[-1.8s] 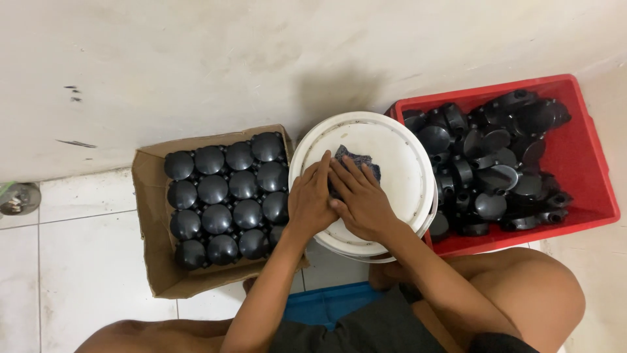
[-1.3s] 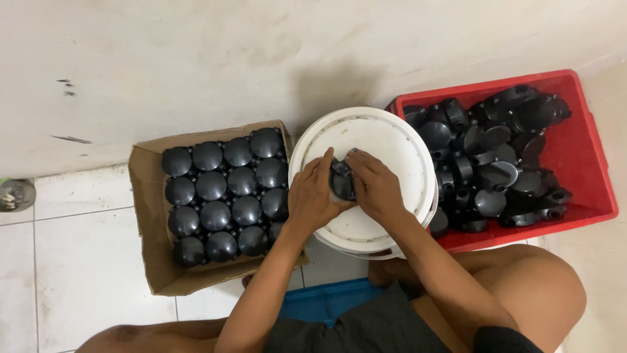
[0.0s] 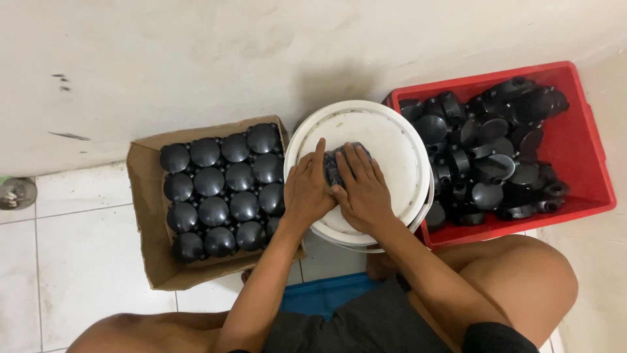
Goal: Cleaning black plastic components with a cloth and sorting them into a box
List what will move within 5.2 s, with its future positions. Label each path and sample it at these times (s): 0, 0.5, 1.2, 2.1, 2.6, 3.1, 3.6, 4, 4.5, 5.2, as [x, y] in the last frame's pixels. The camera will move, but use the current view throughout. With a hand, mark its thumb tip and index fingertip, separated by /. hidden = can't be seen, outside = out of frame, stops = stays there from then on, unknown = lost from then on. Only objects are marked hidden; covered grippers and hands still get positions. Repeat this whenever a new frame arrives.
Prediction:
dark blue patterned cloth: [343, 160] [343, 159] [359, 160] [341, 155] [354, 157] [358, 166] [365, 174] [364, 181] [364, 191] [366, 189]
round black plastic component: [332, 174] [332, 174] [338, 170] [330, 171] [331, 173] [343, 170] [345, 169] stops
left hand: [334, 188]/[320, 139] [341, 189]/[321, 141] [339, 191]/[320, 139] [338, 186]/[319, 139] [337, 189]/[321, 142] [348, 191]/[336, 148] [351, 190]/[336, 148] [351, 189]/[334, 149] stops
right hand: [333, 185]/[337, 154] [338, 181]/[337, 151] [334, 197]/[344, 163] [332, 182]/[333, 151] [328, 200]/[332, 165] [352, 181]/[366, 156] [368, 186]/[370, 169] [372, 187]/[373, 170] [373, 192]/[382, 173] [369, 183]/[377, 171]

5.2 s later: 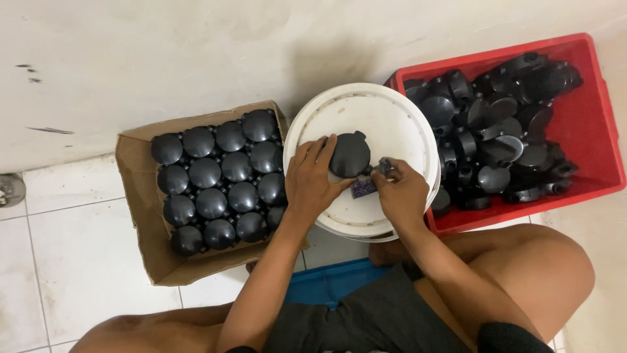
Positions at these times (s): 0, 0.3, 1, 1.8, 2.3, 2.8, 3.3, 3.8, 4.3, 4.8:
dark blue patterned cloth: [372, 179] [381, 162] [378, 159] [369, 147] [370, 182] [366, 151] [376, 155] [365, 146] [393, 155] [370, 168]
left hand: [354, 177]/[334, 135] [356, 177]/[335, 135] [356, 177]/[336, 135] [353, 180]/[338, 137] [354, 183]/[340, 138] [346, 188]/[354, 146] [350, 181]/[351, 146] [349, 177]/[349, 141] stops
right hand: [376, 173]/[384, 160] [372, 186]/[365, 158] [374, 188]/[362, 157] [365, 172]/[368, 145] [375, 180]/[372, 156] [362, 183]/[365, 150] [350, 200]/[358, 166] [363, 161]/[373, 135] [399, 151]/[418, 137] [368, 166]/[362, 164]

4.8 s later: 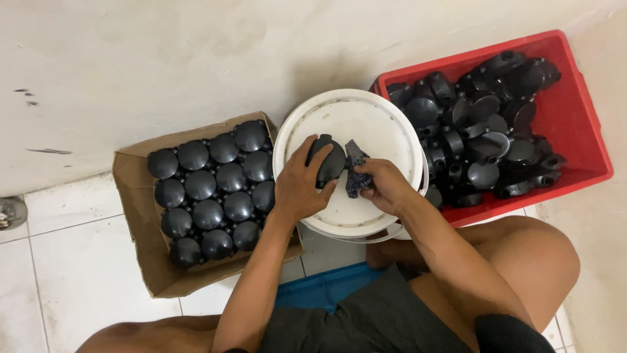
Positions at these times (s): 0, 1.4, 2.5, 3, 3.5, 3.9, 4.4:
dark blue patterned cloth: [357, 170] [357, 166] [351, 160] [360, 138] [340, 140] [351, 154] [355, 158]
left hand: [334, 180]/[331, 146] [335, 186]/[334, 154] [334, 181]/[336, 152] stops
right hand: [355, 168]/[349, 166] [370, 173]/[359, 177] [372, 172]/[359, 177] [376, 148]/[368, 140] [345, 150]/[347, 139] [353, 163]/[351, 172] [356, 165]/[363, 180]

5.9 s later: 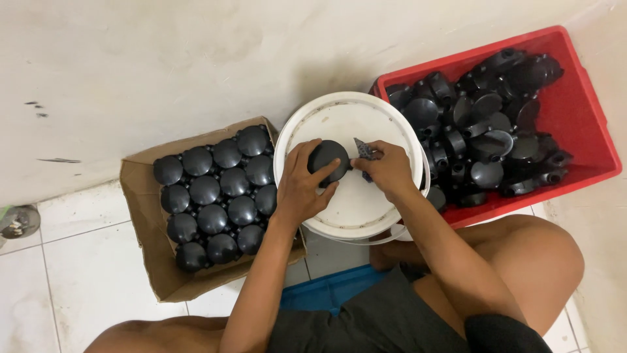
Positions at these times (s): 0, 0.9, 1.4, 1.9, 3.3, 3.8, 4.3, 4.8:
dark blue patterned cloth: [365, 155] [352, 147] [329, 139] [356, 149] [334, 152] [338, 163] [339, 152] [352, 163]
round black plastic component: [328, 161] [333, 160] [324, 157] [333, 160] [320, 160] [320, 157] [318, 158] [316, 152]
left hand: [337, 179]/[339, 163] [336, 179]/[345, 167] [341, 183]/[338, 172] [339, 180]/[346, 164] [333, 181]/[318, 136] [331, 179]/[314, 134] [328, 181]/[310, 134] [325, 168]/[299, 131]
right hand: [352, 163]/[362, 151] [352, 152]/[353, 139] [330, 135]/[325, 143] [356, 160]/[356, 152] [334, 178]/[325, 150] [343, 188]/[330, 163] [341, 173]/[336, 160] [358, 160]/[366, 139]

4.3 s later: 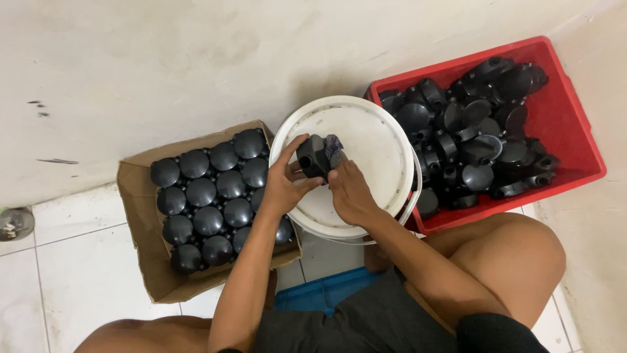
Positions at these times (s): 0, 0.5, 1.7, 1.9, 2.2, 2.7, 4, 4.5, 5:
dark blue patterned cloth: [333, 152] [347, 163] stops
round black plastic component: [312, 157] [310, 151] [251, 237] [264, 239] [271, 236] [272, 232] stops
left hand: [322, 179]/[304, 134] [319, 167]/[294, 132] [247, 237]/[244, 231] [262, 240]/[258, 235] [268, 241]/[264, 238] [269, 239]/[264, 238] [268, 239]/[264, 236] [263, 242]/[266, 241] [268, 240]/[266, 236]
right hand: [335, 171]/[331, 161] [351, 160]/[359, 139] [256, 245]/[262, 227] [264, 248]/[274, 231] [265, 251]/[275, 235] [267, 251]/[271, 234] stops

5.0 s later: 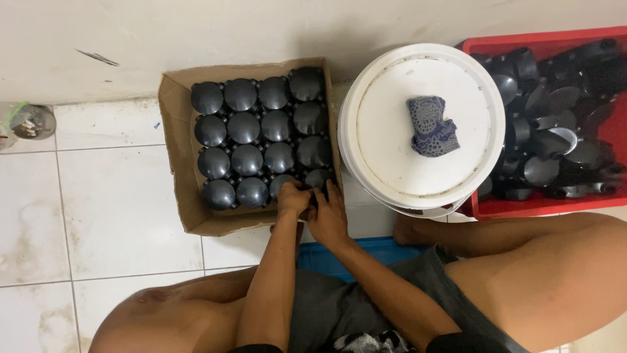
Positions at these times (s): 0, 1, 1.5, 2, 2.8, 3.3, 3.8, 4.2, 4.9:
left hand: [307, 191]/[302, 187] [304, 195]/[298, 187] [300, 190]/[306, 190] [298, 188]/[301, 186] [294, 183]/[296, 180] [359, 102]/[365, 115] outside/[615, 158] outside/[611, 172] [501, 163]/[520, 126]
right hand: [314, 207]/[317, 188] [312, 217]/[314, 214] [301, 224]/[307, 226] [302, 224]/[314, 224] [298, 216]/[310, 223] [371, 176]/[361, 166] outside outside [512, 163]/[518, 156]

